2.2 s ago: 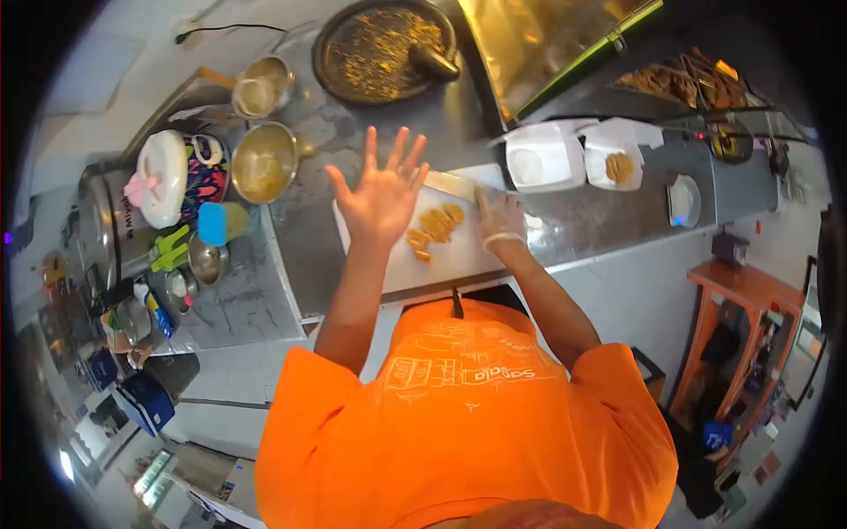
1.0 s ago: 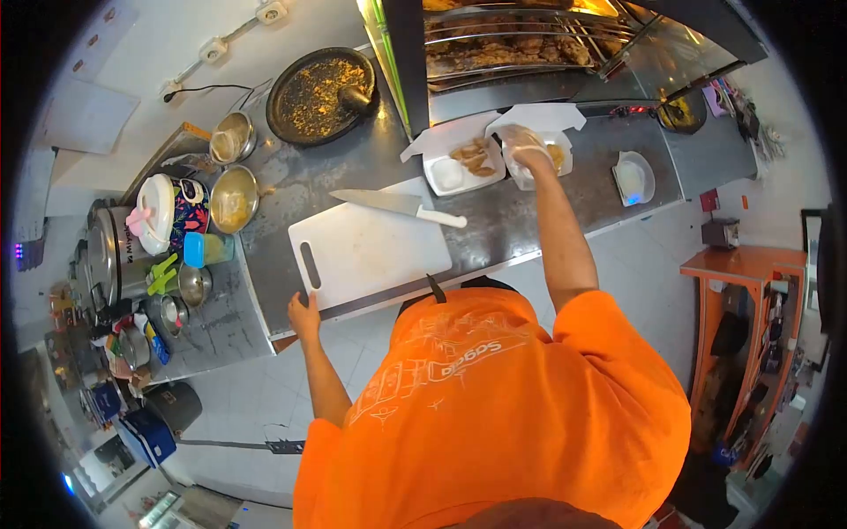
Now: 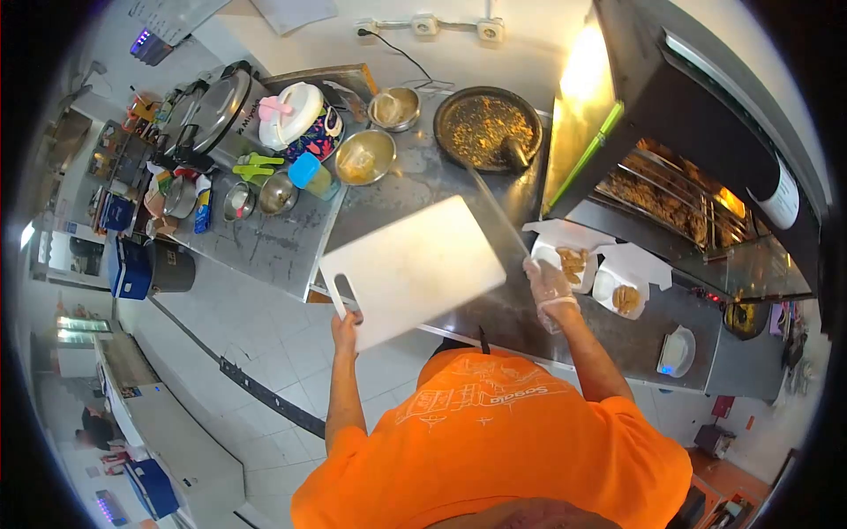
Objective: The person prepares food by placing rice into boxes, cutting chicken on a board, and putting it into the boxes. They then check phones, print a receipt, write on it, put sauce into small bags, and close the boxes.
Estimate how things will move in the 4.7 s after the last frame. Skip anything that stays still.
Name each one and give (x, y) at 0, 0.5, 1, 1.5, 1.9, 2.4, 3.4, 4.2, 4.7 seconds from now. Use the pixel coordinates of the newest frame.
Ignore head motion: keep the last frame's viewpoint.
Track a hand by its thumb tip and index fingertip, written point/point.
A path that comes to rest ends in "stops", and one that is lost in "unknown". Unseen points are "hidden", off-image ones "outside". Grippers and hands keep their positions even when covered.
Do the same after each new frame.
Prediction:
white cutting board: (413, 271) (404, 159) (400, 161) (370, 129) (527, 98) hidden hidden hidden hidden
white-handled knife: (507, 227) (402, 167) (428, 157) (479, 129) (485, 153) (485, 153) (485, 153) hidden hidden
sliced fried chicken: (572, 263) (572, 263) (572, 263) (572, 263) (572, 263) (572, 263) (572, 263) (648, 433) (723, 388)
white takeaway box: (562, 261) (562, 261) (562, 261) (562, 261) (562, 261) (562, 261) (567, 264) (656, 430) (730, 386)
white takeaway box: (623, 288) (623, 288) (623, 288) (623, 288) (623, 288) (623, 288) (616, 288) (669, 478) (728, 450)
sliding glass warmer door: (765, 268) (765, 268) (765, 268) (765, 268) (765, 268) (752, 271) (634, 181) (634, 181) hidden
white order slip: (781, 196) (781, 196) (781, 196) (781, 196) (781, 196) (781, 196) (526, 239) (684, 332) (730, 367)
left hand: (352, 305)/(354, 304) (371, 184)/(370, 179) (367, 188)/(365, 182) (322, 159)/(324, 153) (508, 72)/(497, 74) (610, 83)/(590, 59) (531, 253)/(514, 252) (655, 404)/(638, 407) (730, 369)/(721, 370)
right hand: (529, 262)/(533, 264) (421, 183)/(428, 190) (448, 185)/(451, 176) (480, 162)/(490, 158) (665, 263)/(666, 259) (701, 253)/(707, 253) (639, 295)/(636, 302) (671, 493)/(664, 491) (723, 467)/(715, 467)

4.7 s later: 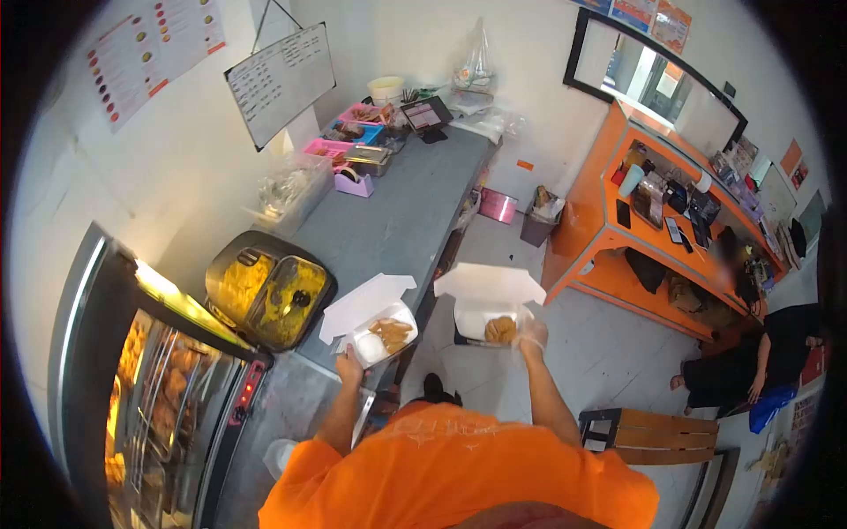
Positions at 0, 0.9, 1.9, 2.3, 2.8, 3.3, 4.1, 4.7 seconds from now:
sliced fried chicken: (390, 333) (392, 231) stops
white takeaway box: (379, 333) (385, 234) stops
white takeaway box: (488, 319) (413, 192) stops
white order slip: (343, 346) (383, 263) stops
clear plastic bowl: (279, 456) (279, 456) (279, 456) (279, 456) (279, 456) (279, 456) (262, 446) (293, 481)
left hand: (347, 344)/(354, 353) (375, 281)/(371, 287) (393, 275)/(366, 269) (402, 263)/(375, 261) (368, 212)/(365, 220) (314, 338)/(308, 313) (289, 441)/(274, 448) (317, 465)/(306, 475)
right hand: (526, 312)/(524, 322) (430, 163)/(434, 165) (280, 163)/(278, 166) (320, 136)/(317, 140) (347, 185)/(339, 185) (306, 316)/(294, 315) (398, 273)/(395, 273) (473, 275)/(472, 277)

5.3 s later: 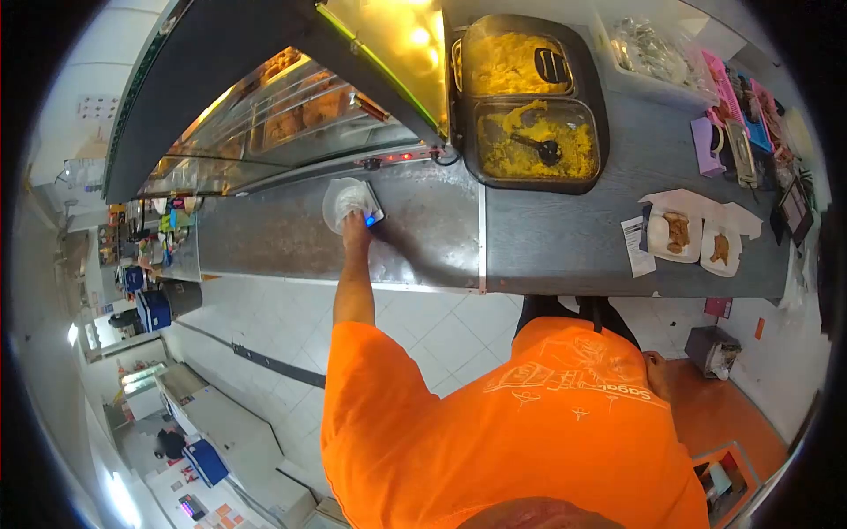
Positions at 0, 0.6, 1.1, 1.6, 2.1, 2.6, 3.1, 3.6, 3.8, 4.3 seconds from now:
left hand: (363, 227)/(359, 212) (357, 200)/(340, 200) (628, 407)/(619, 409) (664, 433)/(653, 429) (674, 520)/(674, 517) (648, 523)/(656, 524) (647, 523)/(663, 519) (652, 520)/(671, 514) (652, 521)/(670, 513) outside/(667, 521)
right hand: (646, 353)/(643, 353) (638, 375)/(636, 374) (592, 460)/(588, 456) (614, 497)/(614, 491) outside outside outside outside stops

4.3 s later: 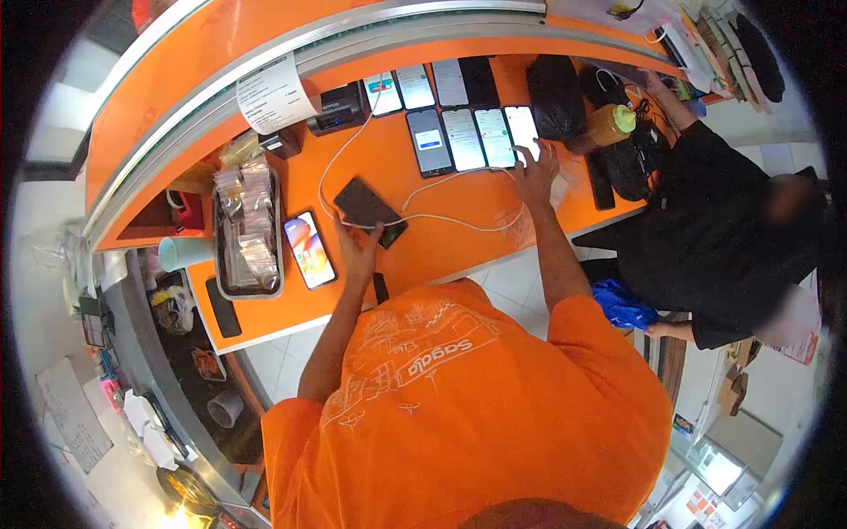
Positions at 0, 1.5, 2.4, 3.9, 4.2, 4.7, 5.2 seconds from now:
long printed receipt: hidden hidden hidden (381, 104) (369, 107) (364, 119) (359, 119)
left hand: (381, 227)/(339, 211) (315, 307)/(302, 297) (325, 299)/(318, 289) (346, 127)/(329, 119) (277, 146)/(244, 142) (293, 100)/(257, 84) (269, 124)/(213, 138)
right hand: (518, 162)/(517, 148) (485, 127)/(477, 113) (410, 113)/(405, 103) (364, 122)/(360, 109) (363, 124)/(363, 115) (364, 141)/(360, 126) (362, 141)/(356, 125)

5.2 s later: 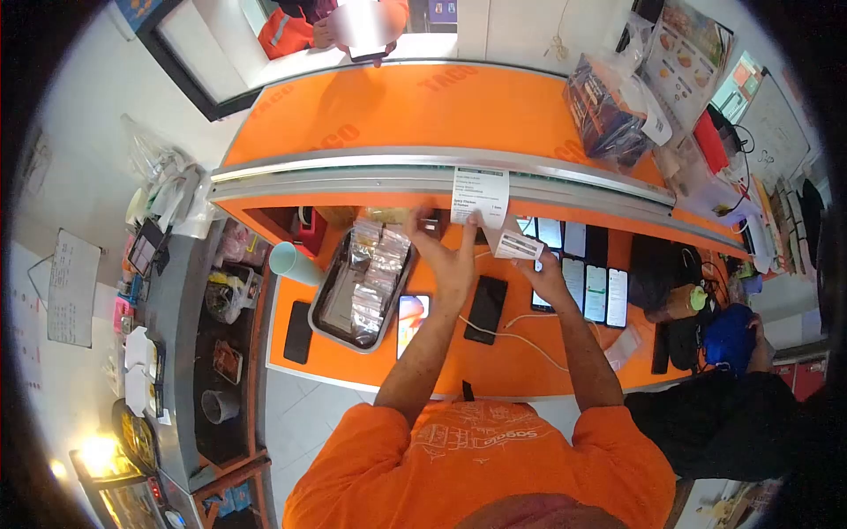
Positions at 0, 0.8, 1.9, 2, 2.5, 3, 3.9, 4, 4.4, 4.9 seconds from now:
short receipt with QR code: (479, 197) (326, 104) (306, 114) stops
long printed receipt: (517, 245) (482, 246) (525, 235) (527, 243) (511, 240) (511, 241) (514, 258) (517, 262) (529, 344) (586, 312)
left hand: (473, 220)/(423, 203) (306, 102)/(291, 88) (483, 240)/(472, 196) (479, 238)/(470, 193) (483, 233)/(471, 193) (490, 222)/(474, 189) (492, 221)/(472, 188) (491, 221)/(472, 187) (489, 219)/(473, 187) (564, 215)/(566, 180)
right hand: (513, 264)/(513, 248) (498, 257)/(499, 247) (535, 235)/(539, 227) (539, 240)/(542, 231) (539, 246)/(536, 234) (543, 257)/(541, 246) (549, 298)/(548, 288) (551, 305)/(549, 296) (567, 388)/(566, 383) (558, 275)/(570, 231)

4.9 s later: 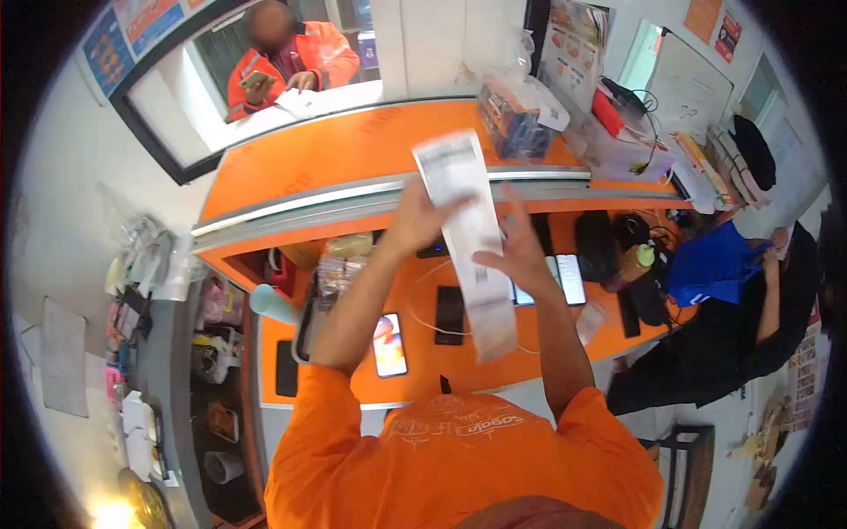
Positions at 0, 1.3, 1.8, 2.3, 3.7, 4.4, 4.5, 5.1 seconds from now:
long printed receipt: (467, 238) (423, 228) (416, 246) (285, 471) hidden hidden hidden hidden
torn-off receipt piece: hidden hidden (472, 260) (235, 496) hidden hidden hidden hidden
left hand: (472, 201)/(469, 176) (433, 298)/(431, 264) (447, 232)/(406, 191) (233, 517)/(236, 508) unknown
right hand: (477, 246)/(481, 213) (432, 260)/(430, 260) (480, 261)/(479, 251) (281, 516)/(267, 506) outside outside outside outside

